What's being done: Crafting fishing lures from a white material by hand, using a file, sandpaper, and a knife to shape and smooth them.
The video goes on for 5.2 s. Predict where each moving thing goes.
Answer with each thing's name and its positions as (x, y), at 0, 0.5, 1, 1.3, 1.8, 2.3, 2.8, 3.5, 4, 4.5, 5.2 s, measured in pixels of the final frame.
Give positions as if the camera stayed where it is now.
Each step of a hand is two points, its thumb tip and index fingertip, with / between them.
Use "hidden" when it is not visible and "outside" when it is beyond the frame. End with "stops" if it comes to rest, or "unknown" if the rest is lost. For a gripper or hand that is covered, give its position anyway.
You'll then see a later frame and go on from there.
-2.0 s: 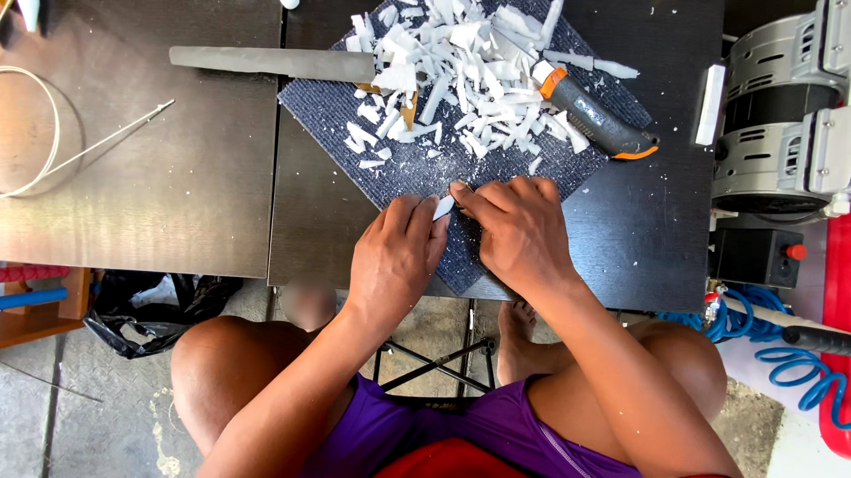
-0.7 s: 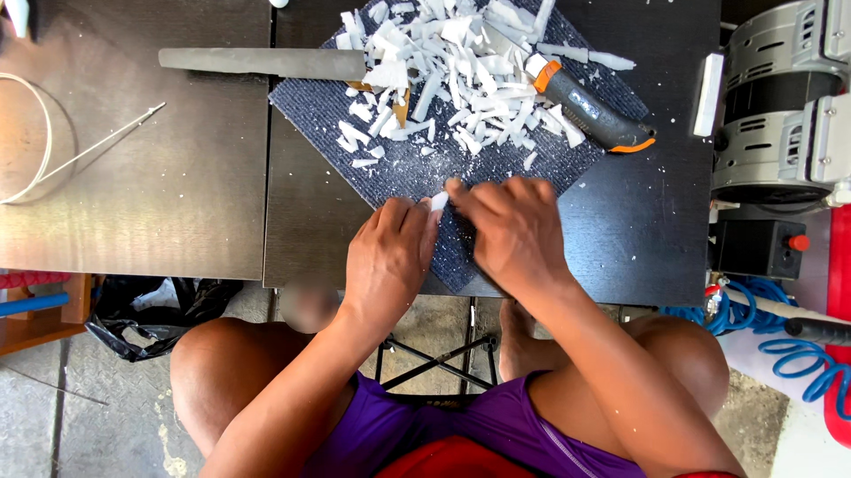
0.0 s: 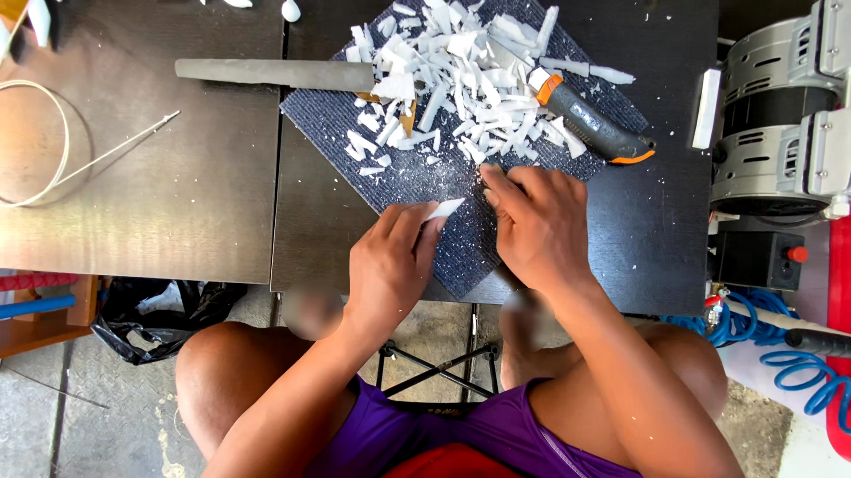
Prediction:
white tapered foam lure body: (445, 208) (475, 220) (475, 227) (476, 225) (502, 213) (497, 213) (488, 207) (500, 214) (458, 184) (435, 168) (324, 81)
small brown-backed sandpaper piece with printed mark: hidden (492, 185) (492, 185) (492, 185) (492, 185) (492, 185) (492, 185) (492, 185) (492, 185) (492, 185) (491, 168)
left hand: (437, 221)/(433, 215) (468, 227)/(464, 207) (454, 233)/(458, 221) (445, 231)/(454, 222) (488, 246)/(478, 227) (490, 240)/(488, 231) (476, 229)/(489, 231) (462, 243)/(457, 223) (458, 203)/(448, 177) (437, 185)/(436, 157) (292, 74)/(305, 40)
right hand: (496, 195)/(481, 175) (487, 228)/(480, 198) (522, 213)/(515, 215) (507, 217)/(493, 190) (520, 195)/(500, 180) (532, 170)/(509, 177) (503, 187)/(494, 192) (509, 185)/(505, 180) (474, 178)/(477, 165) (497, 155)/(502, 140) (495, 170)/(502, 158)

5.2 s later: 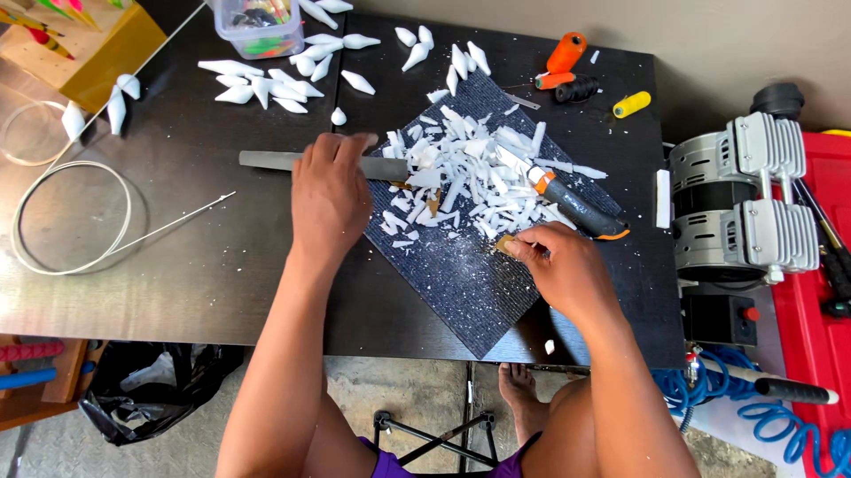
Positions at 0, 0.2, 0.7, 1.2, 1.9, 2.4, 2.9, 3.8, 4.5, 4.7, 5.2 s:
white tapered foam lure body: (374, 174) (349, 156) (311, 136) (293, 146) (376, 216) (431, 263) (427, 262) (246, 171) (287, 199) (300, 208) (399, 235)
long curled gray sandpaper sheet: (323, 165) (323, 163) (303, 178) (300, 197) (272, 184) (272, 184) (272, 184) (282, 174) (295, 152) (341, 172) (431, 215)
small brown-backed sandpaper piece with printed mark: (507, 244) (512, 232) (476, 204) stops
small gray and tan sandpaper scrap: hidden hidden (385, 133) (361, 207) (386, 205) (480, 250) (470, 250) (532, 206) (574, 185) (570, 181) (589, 172)
left hand: (353, 169)/(367, 146) (376, 189)/(369, 160) (355, 153)/(334, 147) (344, 161)/(323, 153) (381, 220)/(375, 206) (471, 266)/(465, 240) (471, 252)/(466, 247) (300, 198)/(276, 172) (291, 174)/(278, 166) (337, 179)/(325, 186) (422, 218)/(422, 207)
right hand: (512, 246)/(516, 236) (510, 236)/(520, 234) (563, 217)/(580, 188) (570, 208)/(578, 187) (540, 218)/(537, 201) (482, 255)/(472, 259) (485, 249)/(466, 273) (527, 215)/(526, 221) (581, 185)/(567, 191) (581, 181)/(571, 186) (567, 189)/(577, 176)

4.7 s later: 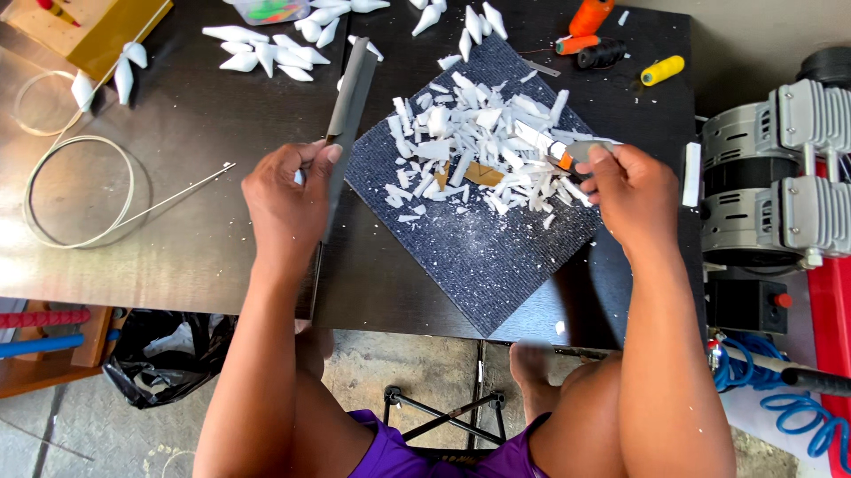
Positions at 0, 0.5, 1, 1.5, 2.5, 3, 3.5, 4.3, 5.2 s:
white tapered foam lure body: (299, 177) (402, 207) (415, 211) (429, 216) (403, 232) (395, 214) (401, 215) (410, 217) hidden
long curled gray sandpaper sheet: (340, 138) (436, 186) (443, 186) (465, 200) (519, 190) (522, 174) (523, 178) (447, 168) (455, 147)
black and orange utility knife: (569, 159) (583, 162) (595, 158) (580, 199) (624, 183) (620, 181) (612, 185) (495, 258) (476, 273)
small gray and tan sandpaper scrap: (586, 150) (608, 142) (602, 146) (596, 151) stops
left hand: (337, 147)/(325, 154) (426, 189)/(426, 178) (428, 190)/(436, 170) (446, 201)/(448, 189) (435, 220)/(443, 226) (418, 201)/(406, 189) (429, 217)/(441, 201) (457, 212)/(439, 199) (433, 217)/(435, 197)
right hand: (598, 150)/(587, 157) (584, 161)/(595, 147) (586, 163)/(598, 144) (546, 182)/(546, 173) (565, 172)/(577, 168) (572, 166)/(590, 162) (575, 160)/(589, 158) (488, 230)/(485, 229) (484, 250)/(477, 263)

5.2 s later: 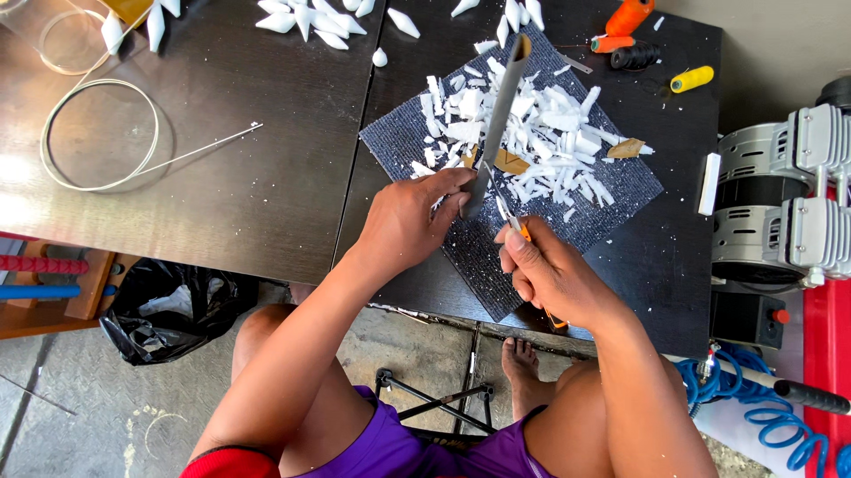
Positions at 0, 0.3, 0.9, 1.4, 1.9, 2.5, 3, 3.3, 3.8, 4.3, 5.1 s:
long curled gray sandpaper sheet: (496, 127) (490, 124) (506, 139) (519, 145) (520, 147) (419, 151) (398, 178) (394, 200) (407, 191) stops
black and orange utility knife: (524, 243) (519, 248) (520, 275) (521, 281) (514, 285) (499, 249) (503, 279) (493, 274) (499, 277) (504, 276) (486, 283)
left hand: (464, 196)/(468, 177) (454, 197)/(457, 183) (458, 199)/(462, 193) (463, 202)/(464, 199) (459, 201)/(461, 197) (441, 203)/(438, 195) (428, 214)/(418, 208) (424, 216)/(419, 212) (427, 222)/(427, 221) stops
right hand: (512, 233)/(500, 247) (505, 232)/(497, 264) (508, 240)/(496, 273) (505, 243)/(494, 276) (496, 245)/(487, 276) (493, 250)/(482, 264) (485, 255)/(473, 258) (479, 253)/(469, 257) (486, 256)/(472, 253) (485, 252)/(475, 272) (470, 258)/(479, 288)

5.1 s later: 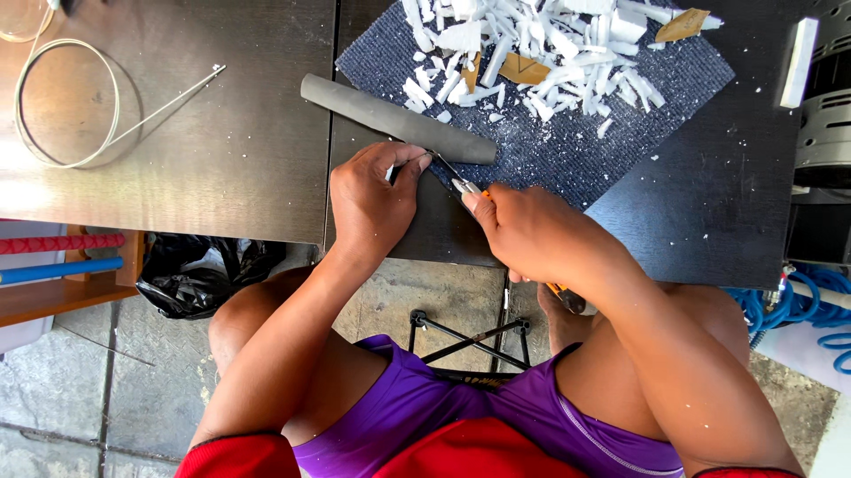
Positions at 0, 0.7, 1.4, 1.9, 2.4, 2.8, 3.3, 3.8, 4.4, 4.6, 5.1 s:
white tapered foam lure body: (390, 173) (387, 168) hidden hidden hidden hidden hidden (488, 137) (511, 129) (510, 132) (506, 140)
long curled gray sandpaper sheet: (398, 119) (386, 121) (391, 117) (392, 144) (211, 72) (209, 126) stops
black and orange utility knife: (499, 223) (483, 206) (597, 121) (669, 73) (666, 85) stops
tiny sandpaper snippet: hidden hidden (371, 118) hidden hidden hidden (521, 165) (532, 128) (538, 128) (529, 130) (520, 129)
left hand: (420, 156)/(423, 155) (419, 162)/(419, 161) (375, 118)/(367, 116) (346, 100)/(347, 98) (124, 79)/(112, 81) (238, 80)/(237, 44) (492, 165)/(510, 170) (488, 151)/(519, 108) (508, 138)/(521, 100) (509, 147)/(506, 133) (502, 158)/(501, 142)
right hand: (473, 197)/(490, 230) (463, 196)/(481, 222) (549, 129)/(579, 126) (654, 100)/(692, 58) (490, 452)/(490, 447) (486, 393)/(487, 396) (544, 190)/(550, 161) (547, 134)/(540, 127) (553, 144)/(549, 125) (541, 144)/(538, 133) (529, 140)/(526, 129)

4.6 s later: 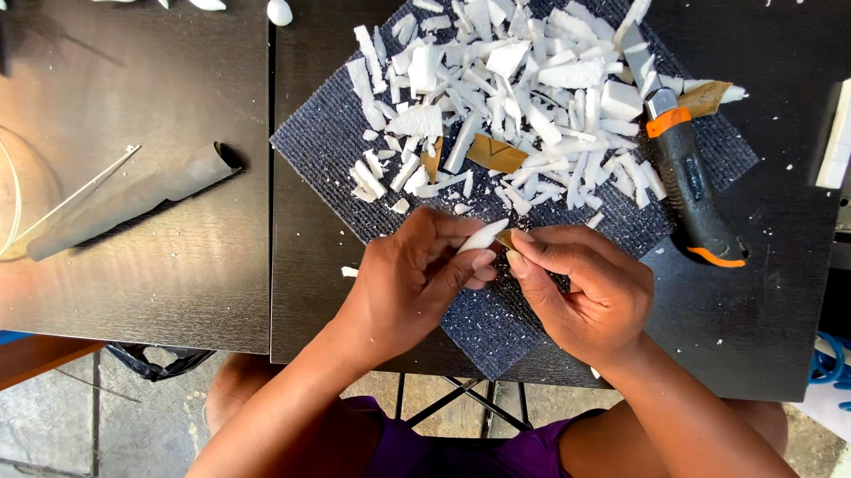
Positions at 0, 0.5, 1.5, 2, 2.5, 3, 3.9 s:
white tapered foam lure body: (483, 236) (479, 241) (465, 243) (464, 242) (469, 240) stops
tiny sandpaper snippet: (505, 238) (495, 231) (479, 227) (473, 229) (477, 222) stops
left hand: (480, 260)/(479, 234) (475, 263)/(472, 245) (467, 255)/(455, 245) (464, 259)/(455, 237) stops
right hand: (519, 257)/(517, 242) (506, 245)/(502, 233) (488, 249)/(475, 231) (477, 255)/(480, 247) (495, 242)/(481, 220) (503, 245)/(476, 220) (497, 239)/(483, 218)

